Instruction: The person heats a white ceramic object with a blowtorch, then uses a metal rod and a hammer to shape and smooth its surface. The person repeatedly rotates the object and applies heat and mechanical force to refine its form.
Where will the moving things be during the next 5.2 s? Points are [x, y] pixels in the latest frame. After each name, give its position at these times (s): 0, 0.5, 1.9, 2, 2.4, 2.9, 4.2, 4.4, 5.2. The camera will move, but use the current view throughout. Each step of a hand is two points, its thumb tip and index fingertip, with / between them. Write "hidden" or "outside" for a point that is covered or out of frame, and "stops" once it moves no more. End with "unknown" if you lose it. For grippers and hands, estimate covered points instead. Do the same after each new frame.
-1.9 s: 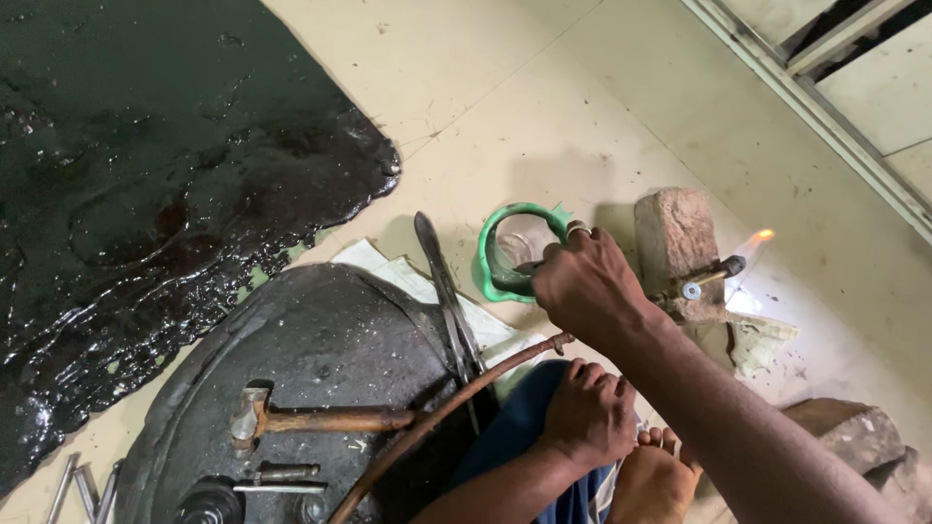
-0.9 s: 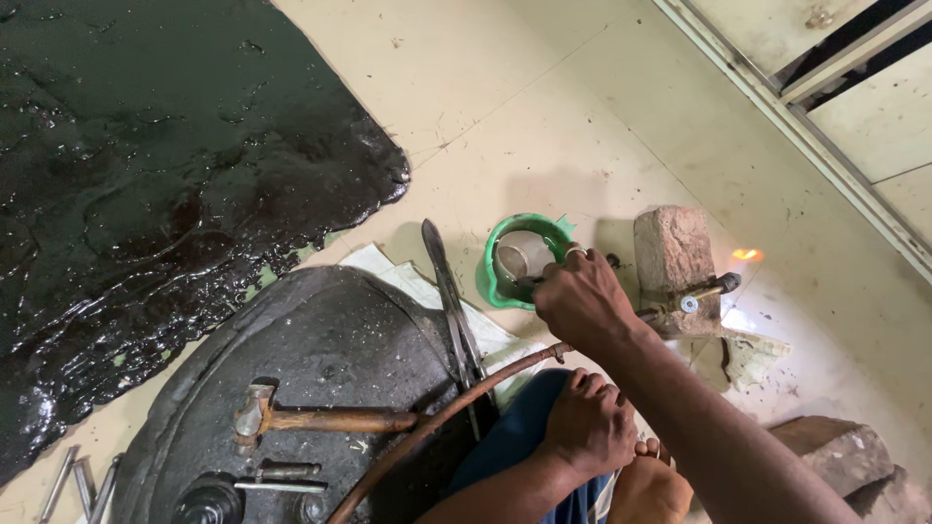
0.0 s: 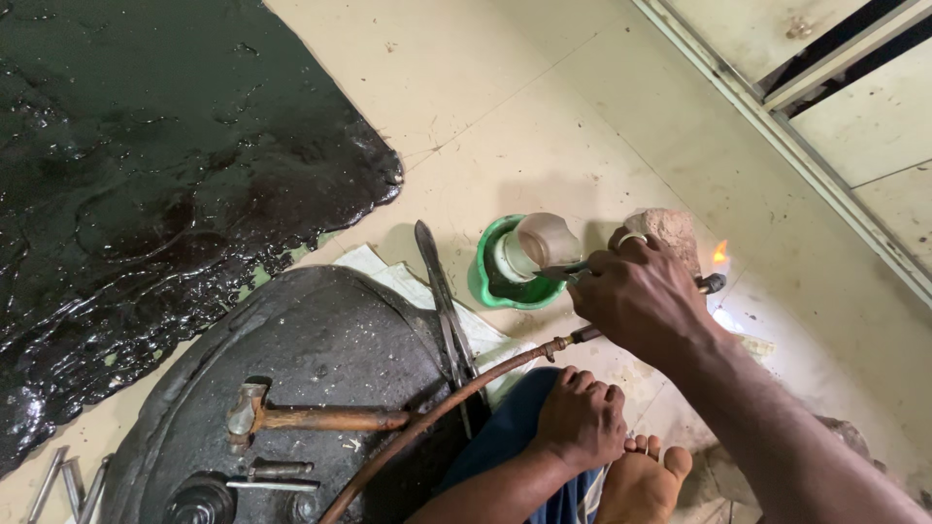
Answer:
white bell-shaped ceramic object: [536, 245] [546, 242] [507, 239] [510, 245] [517, 246] [520, 266] [593, 224] [704, 396] outside
teal-handled pliers: [569, 272] [579, 276] [569, 279] [569, 284] [570, 293] [666, 450] outside outside outside
left hand: [618, 419]/[609, 410] [611, 410]/[608, 405] [477, 249]/[458, 181] [492, 251]/[485, 183] [501, 261]/[520, 200] [524, 248]/[528, 248] [578, 245]/[581, 185] [676, 425]/[702, 350] outside
right hand: [576, 289]/[586, 297] [593, 304]/[605, 306] [596, 280]/[580, 300] [594, 284]/[577, 305] [593, 308]/[572, 326] [702, 484]/[671, 472] outside outside outside

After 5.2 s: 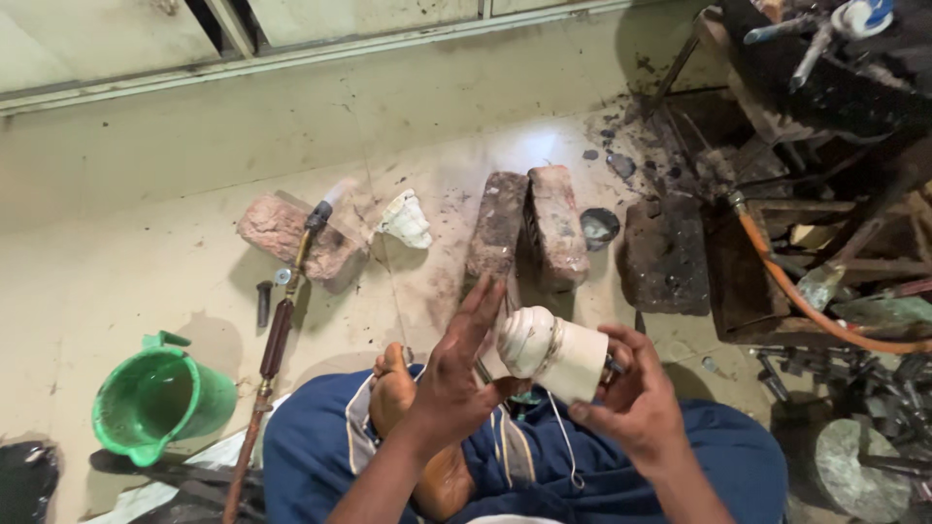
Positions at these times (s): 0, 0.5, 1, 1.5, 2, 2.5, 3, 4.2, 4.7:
white bell-shaped ceramic object: [555, 352] [567, 371] [549, 357] [534, 358] [503, 371] [523, 382] [532, 397] [418, 363] [424, 372]
left hand: [523, 386]/[497, 287] [534, 396]/[527, 320] [491, 372]/[500, 313] [471, 370]/[486, 322] [439, 364]/[472, 319] [486, 425]/[469, 341] [497, 457]/[481, 352] [404, 325]/[425, 307] unknown
right hand: [576, 405]/[600, 326] [565, 437]/[621, 361] [568, 422]/[615, 324] [560, 417]/[611, 306] [507, 444]/[558, 326] [574, 380]/[563, 346] [564, 379]/[554, 339] outside outside

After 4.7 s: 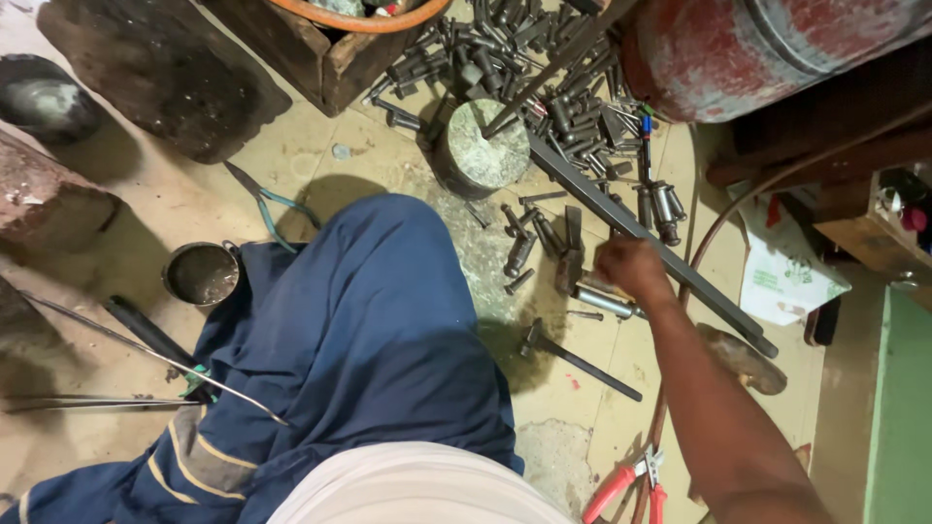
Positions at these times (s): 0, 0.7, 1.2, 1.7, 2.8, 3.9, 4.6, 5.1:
white bell-shaped ceramic object: outside outside [26, 521] [30, 502] outside outside outside outside
thick shiny steel rod: [604, 301] [604, 301] [604, 301] [596, 301] outside outside outside outside
right hand: [590, 251]/[589, 250] [506, 243]/[536, 202] [611, 253]/[608, 242] [596, 294]/[591, 277] outside outside outside outside

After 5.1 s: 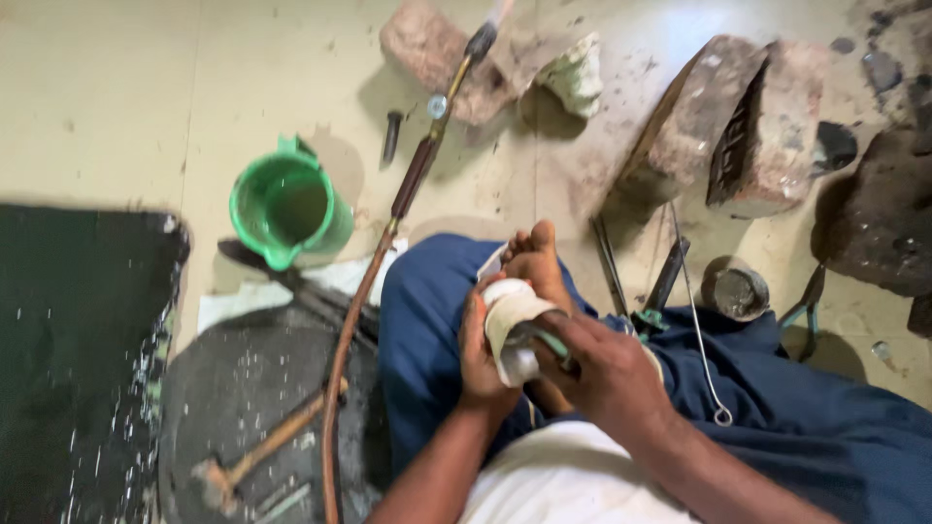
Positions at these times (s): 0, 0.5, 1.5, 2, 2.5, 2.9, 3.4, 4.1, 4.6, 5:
thick shiny steel rod: [548, 341] [552, 339] [551, 343] [537, 347] [531, 350] [529, 352] [532, 351] [535, 352] [559, 348] [549, 350]
left hand: [467, 300]/[504, 277] [477, 293]/[507, 272] [469, 295]/[502, 274] [467, 297]/[501, 277] [462, 300]/[497, 278] [463, 301]/[498, 281] [464, 302]/[497, 282] [465, 299]/[499, 279] [471, 299]/[504, 276] [491, 302]/[513, 282]
right hand: [534, 356]/[534, 323] [541, 358]/[541, 320] [539, 363]/[534, 332] [527, 365]/[525, 331] [520, 359]/[522, 333] [519, 363]/[517, 335] [523, 365]/[522, 331] [524, 368]/[521, 336] [549, 360]/[544, 324] [545, 367]/[539, 330]

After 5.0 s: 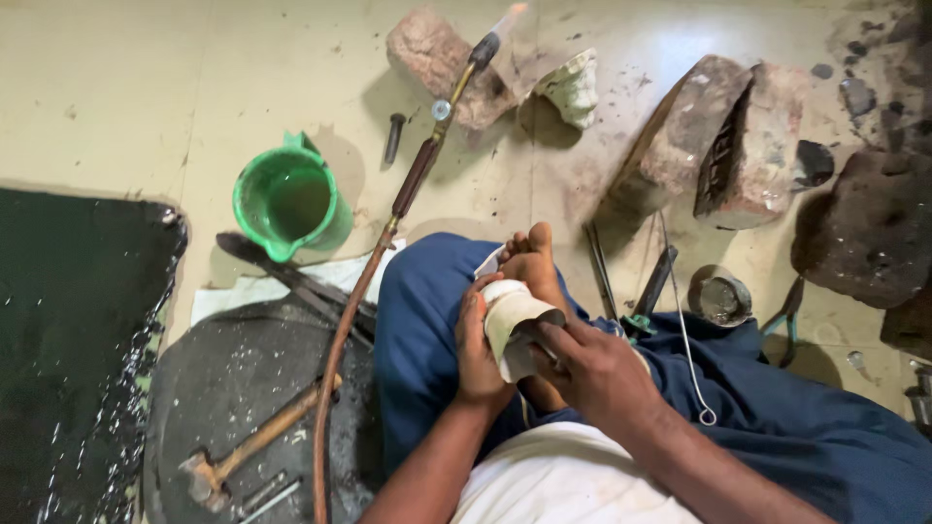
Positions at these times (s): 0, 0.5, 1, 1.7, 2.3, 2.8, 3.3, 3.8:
left hand: [488, 300]/[508, 282] [473, 299]/[501, 279] [466, 300]/[497, 281] [461, 299]/[494, 281] [464, 296]/[499, 279] [469, 295]/[500, 278] [471, 299]/[502, 281] [480, 302]/[506, 284]
right hand: [539, 365]/[534, 328] [538, 365]/[536, 328] [530, 358]/[531, 324] [516, 356]/[519, 324] [528, 362]/[526, 332] [534, 364]/[531, 331] [537, 367]/[536, 332] [544, 362]/[545, 330]

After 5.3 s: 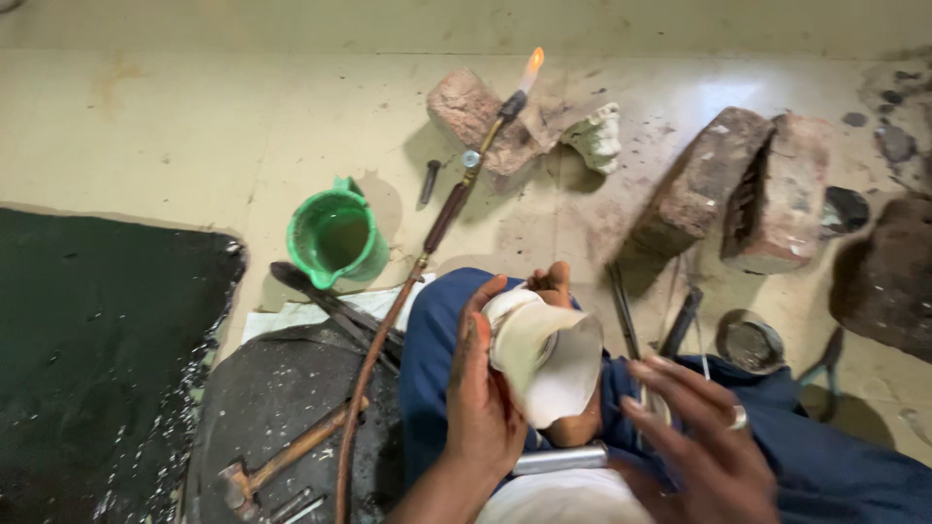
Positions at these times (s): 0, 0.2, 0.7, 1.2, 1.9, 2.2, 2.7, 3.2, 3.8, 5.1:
white bell-shaped ceramic object: [543, 354] [619, 338] [622, 332] [614, 362] [539, 335] [510, 387] [502, 397] [505, 376] [498, 359] [514, 356]
thin metal rod with looped end: [702, 354] [702, 354] [702, 354] [702, 354] [702, 354] [702, 354] [702, 354] [702, 354] [702, 354] [636, 454]
left hand: [469, 321]/[506, 285] [539, 333]/[560, 289] [579, 363]/[571, 294] [609, 433]/[578, 318] [477, 318]/[517, 296] [458, 321]/[521, 314] [452, 331]/[517, 315] [461, 321]/[513, 303] [462, 313]/[508, 303] [477, 307]/[518, 304]
right hand: [607, 454]/[625, 398] [606, 384]/[616, 349] [654, 351]/[636, 327] [661, 369]/[626, 337] [660, 390]/[656, 350] [622, 460]/[613, 432] [609, 464]/[594, 435] [609, 469]/[594, 436] [594, 472]/[590, 455] [629, 453]/[603, 420]

